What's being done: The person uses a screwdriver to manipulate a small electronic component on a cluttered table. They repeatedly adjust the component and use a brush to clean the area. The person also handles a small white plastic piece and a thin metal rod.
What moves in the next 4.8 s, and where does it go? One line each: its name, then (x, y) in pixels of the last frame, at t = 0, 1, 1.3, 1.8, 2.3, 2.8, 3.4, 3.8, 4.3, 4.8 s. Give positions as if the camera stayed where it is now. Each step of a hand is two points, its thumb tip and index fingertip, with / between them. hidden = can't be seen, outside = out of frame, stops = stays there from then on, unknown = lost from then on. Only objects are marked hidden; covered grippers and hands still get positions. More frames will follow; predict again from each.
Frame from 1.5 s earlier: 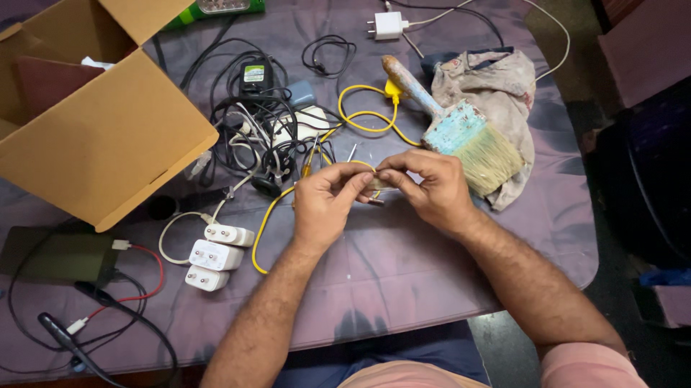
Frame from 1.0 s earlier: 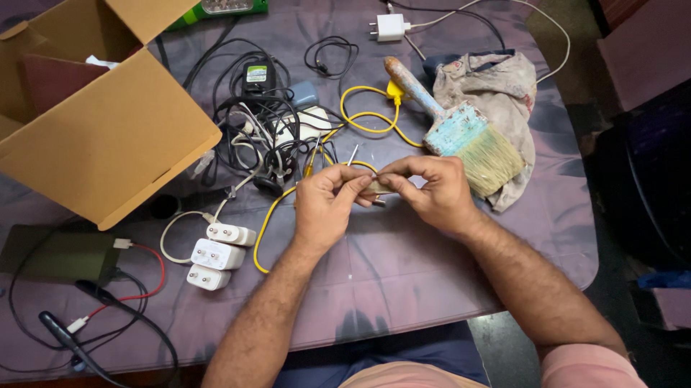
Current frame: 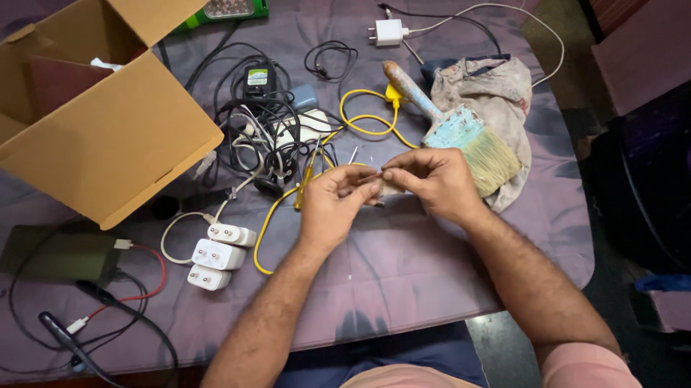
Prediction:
right hand: (389, 174)/(386, 170) (388, 180)/(385, 174) (389, 181)/(385, 174) (390, 180)/(387, 170) (390, 182)/(384, 172) (386, 182)/(382, 173) (388, 179)/(383, 175) (388, 182)/(384, 179) (388, 184)/(384, 178) (385, 188)/(380, 181)

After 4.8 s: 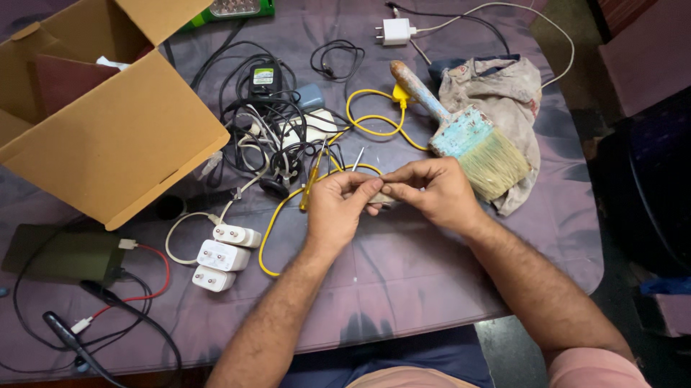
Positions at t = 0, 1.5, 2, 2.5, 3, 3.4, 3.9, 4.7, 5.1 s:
small brownish-beige piece of tape: (383, 195) (379, 180) (380, 178) (374, 181) (371, 183) (366, 190) (368, 193) stops
left hand: (376, 182)/(380, 182) (374, 183)/(364, 160) (374, 180)/(374, 171) (370, 175)/(373, 170) (372, 178)/(375, 171) (373, 176)/(373, 172) (373, 176)/(374, 178) stops

